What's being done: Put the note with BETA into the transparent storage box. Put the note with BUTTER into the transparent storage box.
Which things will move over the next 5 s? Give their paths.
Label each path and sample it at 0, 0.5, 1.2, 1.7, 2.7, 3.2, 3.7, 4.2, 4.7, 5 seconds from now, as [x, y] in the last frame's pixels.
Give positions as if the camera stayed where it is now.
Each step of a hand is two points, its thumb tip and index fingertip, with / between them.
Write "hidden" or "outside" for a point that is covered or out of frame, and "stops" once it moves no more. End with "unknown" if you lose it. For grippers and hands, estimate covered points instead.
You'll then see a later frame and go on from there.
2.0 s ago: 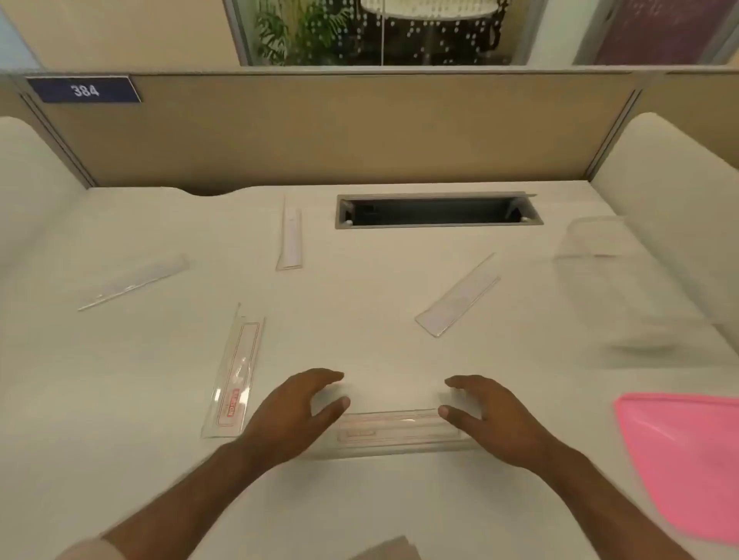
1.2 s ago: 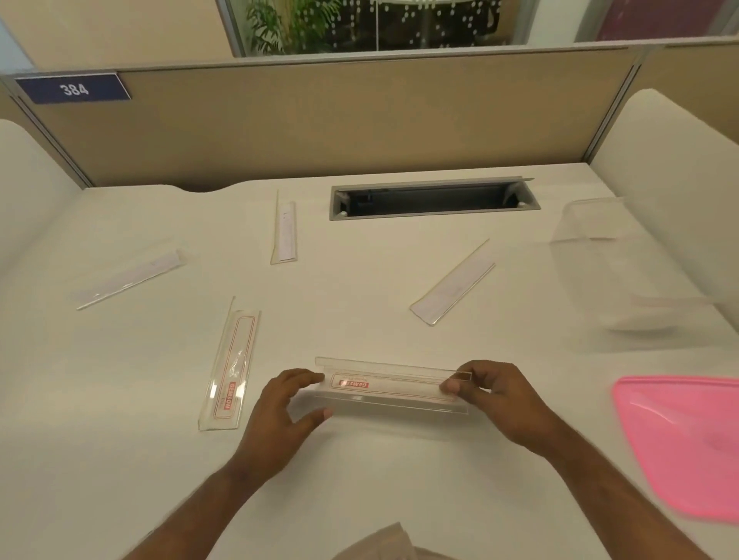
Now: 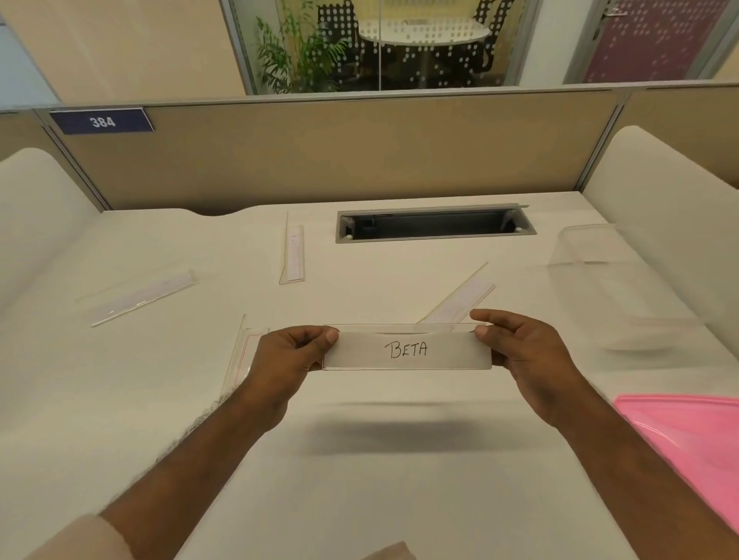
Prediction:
BETA note in clear holder: [408, 348] [455, 356] [592, 263] [621, 268] [586, 292] stops
BUTTER note in clear holder: [460, 300] [460, 300] [460, 300] [460, 300] [460, 300] [456, 308] [464, 308] [468, 336] [424, 333] [408, 340]
left hand: [333, 332]/[338, 332] [391, 332]/[395, 329] [423, 340]/[392, 311] [426, 345]/[396, 312] [425, 344]/[397, 311] [425, 343]/[398, 310] [427, 349]/[399, 311] [418, 339]/[415, 314] [366, 330]/[366, 311] [351, 308]/[355, 296]
right hand: [479, 329]/[470, 316] [489, 377]/[481, 319] [607, 287]/[612, 273] [621, 277]/[642, 274] [614, 253]/[625, 263] [474, 295]/[452, 276] [488, 294]/[476, 301] [473, 330]/[458, 325] [476, 286]/[455, 321] [447, 310]/[437, 340]

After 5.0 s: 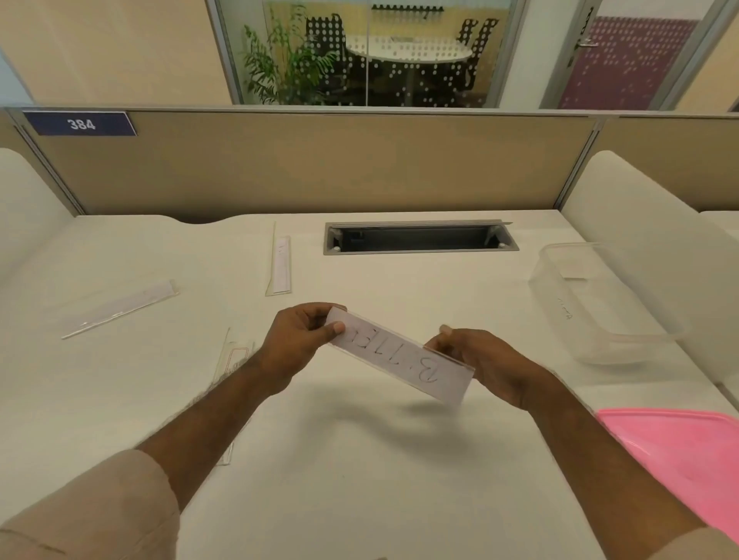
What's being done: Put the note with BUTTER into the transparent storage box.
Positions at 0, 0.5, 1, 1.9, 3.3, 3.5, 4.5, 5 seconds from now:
BUTTER note in clear holder: [400, 357] [400, 341] [394, 320] [414, 336] [624, 278] [596, 294] [569, 308] [569, 308]
left hand: [341, 324]/[346, 312] [389, 277]/[389, 244] [334, 341]/[344, 347] [349, 317]/[362, 320] [439, 345]/[409, 319] [439, 346]/[409, 318] [407, 358]/[382, 327] [251, 390]/[238, 356]
right hand: [438, 327]/[427, 356] [390, 295]/[391, 300] [431, 309]/[427, 304] [477, 314]/[457, 321] [643, 277]/[637, 287] [607, 290]/[608, 297] [534, 302]/[534, 292] [361, 362]/[361, 349]

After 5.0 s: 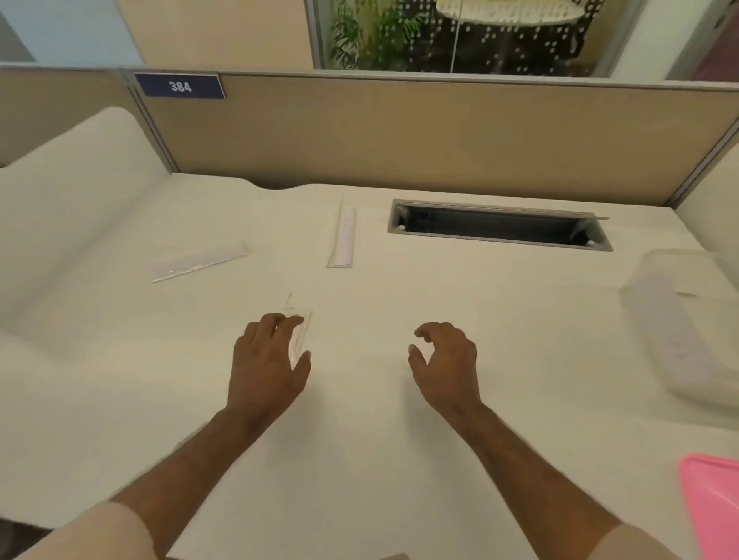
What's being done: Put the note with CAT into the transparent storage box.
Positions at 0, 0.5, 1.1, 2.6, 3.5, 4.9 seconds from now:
CAT note in clear holder: [297, 336] [288, 345] [366, 334] [440, 305] [478, 308] [689, 288]
left hand: [304, 358]/[295, 323] [243, 361]/[253, 360] [317, 340]/[324, 329] [456, 252]/[455, 233] [407, 302]/[418, 306] [531, 308]/[505, 288]
right hand: [414, 350]/[416, 337] [367, 357]/[368, 335] [419, 338]/[417, 331] [467, 271]/[469, 272] [544, 324]/[543, 330] outside/[729, 288]

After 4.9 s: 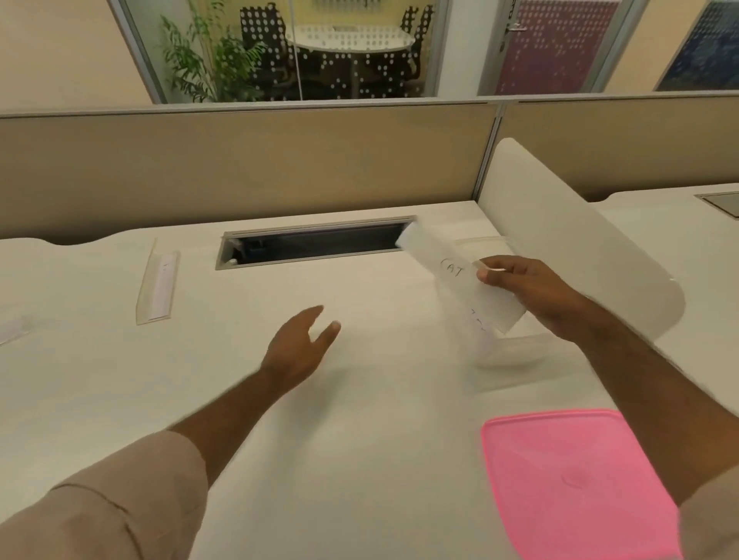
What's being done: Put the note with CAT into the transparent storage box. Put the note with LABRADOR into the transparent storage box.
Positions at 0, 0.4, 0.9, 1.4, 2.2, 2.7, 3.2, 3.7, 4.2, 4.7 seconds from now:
CAT note in clear holder: [460, 274] [496, 282] [473, 303] [466, 299] stops
LABRADOR note in clear holder: [159, 284] [159, 284] [159, 284] [159, 284] [159, 284] [156, 279] [166, 283] [198, 326] [197, 305] [201, 300]
left hand: [335, 323]/[320, 306] [333, 354]/[304, 324] [332, 354]/[305, 323] [319, 352]/[299, 328] [151, 316]/[136, 302] [132, 307]/[140, 315] [117, 316]/[129, 313] [111, 354]/[136, 342] [159, 323]/[193, 322] [210, 341]/[187, 324]
right hand: [478, 272]/[470, 271] [509, 278]/[510, 276] [473, 315]/[481, 311] [471, 292]/[490, 292] [239, 304]/[246, 298] [204, 307]/[209, 299] [228, 278]/[232, 245] [237, 301]/[233, 294] [234, 335]/[233, 335] [200, 348]/[206, 346]

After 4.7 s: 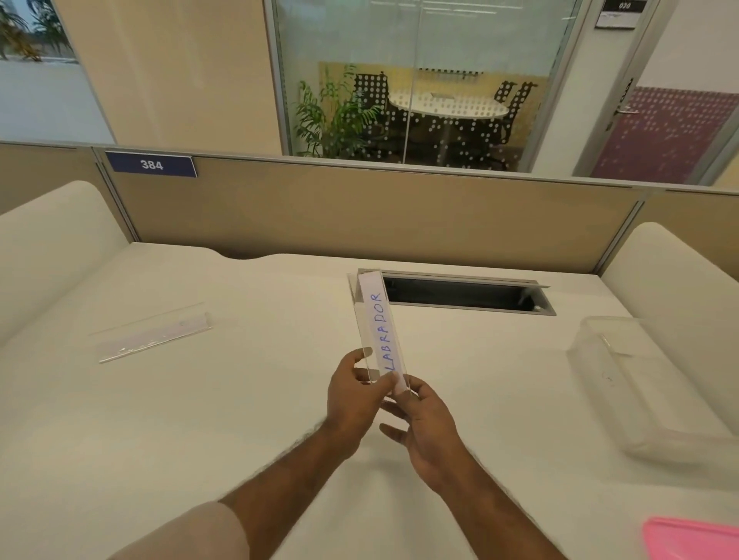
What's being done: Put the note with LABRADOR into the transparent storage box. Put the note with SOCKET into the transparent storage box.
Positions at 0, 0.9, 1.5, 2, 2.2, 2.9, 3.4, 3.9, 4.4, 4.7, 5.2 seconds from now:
LABRADOR note in clear holder: [379, 331] [400, 352] [429, 368] [488, 373] [512, 371] [652, 374] [628, 386] stops
SOCKET note in clear holder: [152, 335] [152, 335] [152, 335] [152, 335] [152, 335] [152, 335] [152, 335] [152, 335] [152, 335] [152, 335] [171, 338]
left hand: [396, 371]/[371, 351] [372, 395]/[371, 346] [388, 392]/[397, 347] [459, 387]/[467, 346] [492, 380]/[499, 333] [471, 395]/[438, 358] [469, 395]/[437, 357] [448, 386]/[423, 351] [303, 362]/[289, 326] [204, 358]/[198, 325] [122, 337]/[121, 327]
right hand: [395, 377]/[389, 375] [455, 363]/[467, 339] [477, 388]/[470, 342] [540, 408]/[528, 357] [568, 404]/[552, 358] [660, 403]/[703, 401] [657, 412]/[665, 408] [607, 347]/[618, 339] [374, 350]/[387, 323] [280, 345]/[290, 316] [233, 332]/[240, 308]

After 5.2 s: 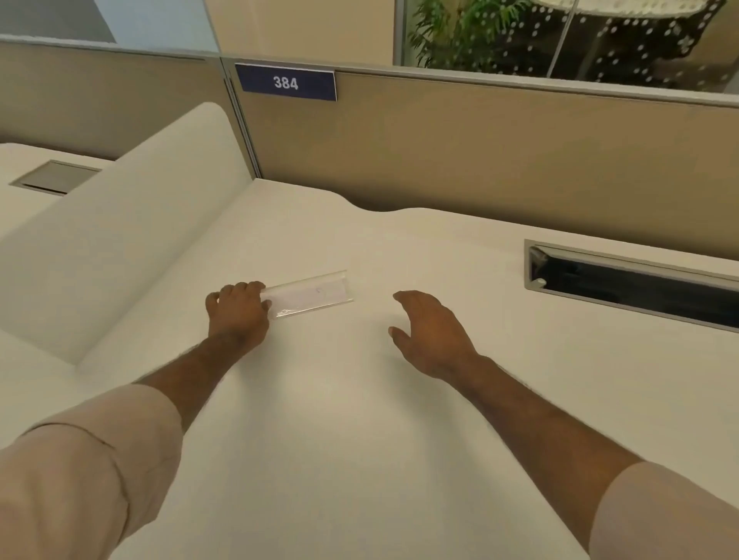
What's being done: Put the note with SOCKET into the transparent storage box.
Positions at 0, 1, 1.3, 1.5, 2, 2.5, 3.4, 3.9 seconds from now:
SOCKET note in clear holder: [298, 297] [445, 348] [496, 365] [523, 373] [562, 375] [594, 368] [619, 383] [656, 418]
left hand: [261, 302]/[258, 288] [412, 367]/[424, 366] [464, 344]/[455, 364] [513, 398]/[499, 385] [651, 373]/[623, 369] [733, 390]/[701, 320] [595, 425]/[606, 430] [661, 440]/[668, 442]
right hand: [394, 324]/[398, 290] [568, 381]/[557, 373] [659, 416]/[642, 419] [706, 444]/[689, 448] [718, 409]/[702, 376] outside outside outside

